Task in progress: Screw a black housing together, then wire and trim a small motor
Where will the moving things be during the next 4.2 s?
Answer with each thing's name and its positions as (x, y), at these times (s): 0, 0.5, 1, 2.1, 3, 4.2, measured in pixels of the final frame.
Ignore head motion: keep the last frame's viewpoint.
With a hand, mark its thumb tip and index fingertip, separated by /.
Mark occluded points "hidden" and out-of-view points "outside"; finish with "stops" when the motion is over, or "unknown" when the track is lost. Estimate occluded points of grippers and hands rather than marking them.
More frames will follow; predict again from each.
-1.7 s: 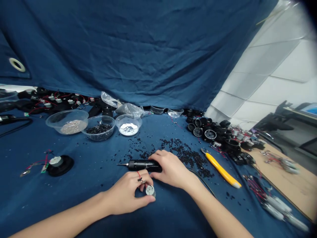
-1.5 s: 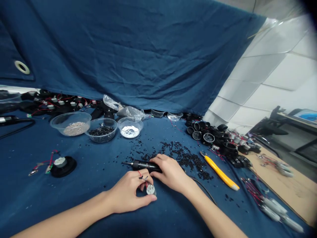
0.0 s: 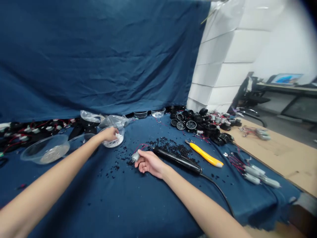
small silver motor with red and black wires: (136, 156) (141, 149) (142, 150) (132, 174) (133, 170) (130, 177)
right hand: (137, 150)/(135, 160) (139, 147)/(141, 152) (137, 151)/(141, 152) (126, 182)/(132, 178) (126, 181)/(132, 175) (125, 186)/(132, 182)

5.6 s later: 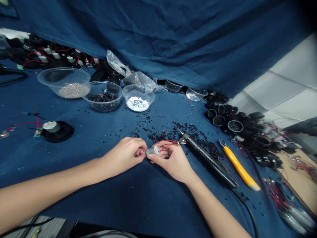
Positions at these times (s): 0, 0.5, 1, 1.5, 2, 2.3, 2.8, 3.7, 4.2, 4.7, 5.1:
small silver motor with red and black wires: (153, 151) (150, 155) (151, 153) (154, 156) (153, 155) (156, 154) (163, 147) (176, 145) (174, 146) (169, 147) (154, 155)
tiny white plastic part: hidden hidden hidden hidden hidden hidden (158, 172) hidden hidden hidden (145, 157)
left hand: (141, 154)/(143, 157) (140, 157)/(141, 159) (141, 156)/(143, 159) (146, 159)/(147, 162) (144, 157)/(144, 160) (149, 156)/(149, 158) (146, 161)/(151, 158) (154, 176)/(151, 176) (147, 167)/(147, 167) (149, 157)/(146, 160) (147, 158)/(145, 162)
right hand: (147, 157)/(151, 153) (145, 160)/(148, 157) (146, 159)/(150, 157) (149, 161)/(154, 161) (149, 160)/(151, 159) (151, 158)/(154, 158) (161, 149)/(162, 147) (178, 137)/(172, 146) (175, 138)/(171, 147) (166, 142)/(166, 147) (148, 162)/(153, 157)

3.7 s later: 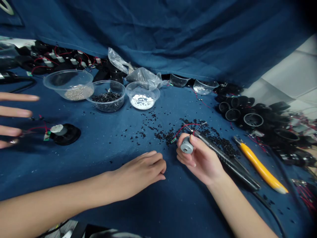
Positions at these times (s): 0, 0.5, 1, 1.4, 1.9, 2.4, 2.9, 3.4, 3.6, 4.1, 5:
small silver motor with red and black wires: (187, 145) (184, 146) (178, 147) (162, 155) (161, 156) (161, 156) (166, 152) (177, 142) (169, 150) (163, 154) (173, 170)
left hand: (163, 178)/(160, 178) (155, 168)/(155, 168) (157, 158)/(154, 161) (154, 158)/(153, 162) (153, 158)/(153, 162) (151, 159)/(153, 160) (155, 159)/(153, 161) (156, 158)/(153, 161) (152, 158)/(153, 162) (155, 158)/(152, 163) (165, 180)/(164, 185)
right hand: (188, 136)/(182, 146) (185, 137)/(181, 147) (175, 142)/(175, 147) (155, 163)/(161, 158) (154, 161)/(163, 160) (155, 161)/(163, 160) (159, 154)/(165, 155) (171, 141)/(174, 145) (162, 153)/(168, 153) (155, 160)/(163, 157) (163, 175)/(166, 171)

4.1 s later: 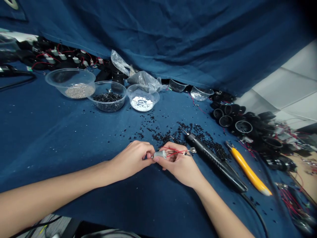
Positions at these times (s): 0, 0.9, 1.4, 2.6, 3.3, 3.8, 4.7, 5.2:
small silver motor with red and black wires: (160, 155) (169, 170) (181, 161) (166, 168) (164, 170) (186, 152) (166, 164) (166, 165)
left hand: (153, 158)/(150, 163) (161, 180)/(160, 184) (161, 176)/(160, 178) (157, 171)/(154, 175) (155, 169)/(155, 173) (159, 165)/(156, 169) stops
right hand: (153, 160)/(160, 157) (160, 174)/(163, 171) (180, 162)/(173, 156) (158, 172)/(161, 169) (157, 171)/(161, 171) (191, 147)/(181, 149) (161, 167)/(162, 162) (160, 167)/(162, 165)

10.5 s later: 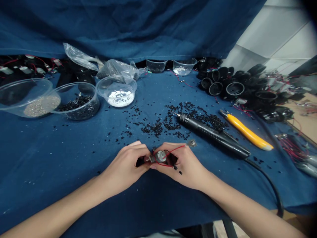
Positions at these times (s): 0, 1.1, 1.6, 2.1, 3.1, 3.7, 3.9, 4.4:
small silver motor with red and black wires: (161, 156) (162, 154) (162, 156) (164, 157) (157, 157) (155, 159) (154, 159) (157, 161)
right hand: (155, 168)/(156, 163) (153, 161)/(159, 161) (152, 169)/(160, 163) (154, 168)/(160, 163) (152, 165)/(162, 166) (153, 167)/(153, 164) (148, 171)/(151, 161) (151, 171)/(149, 160)

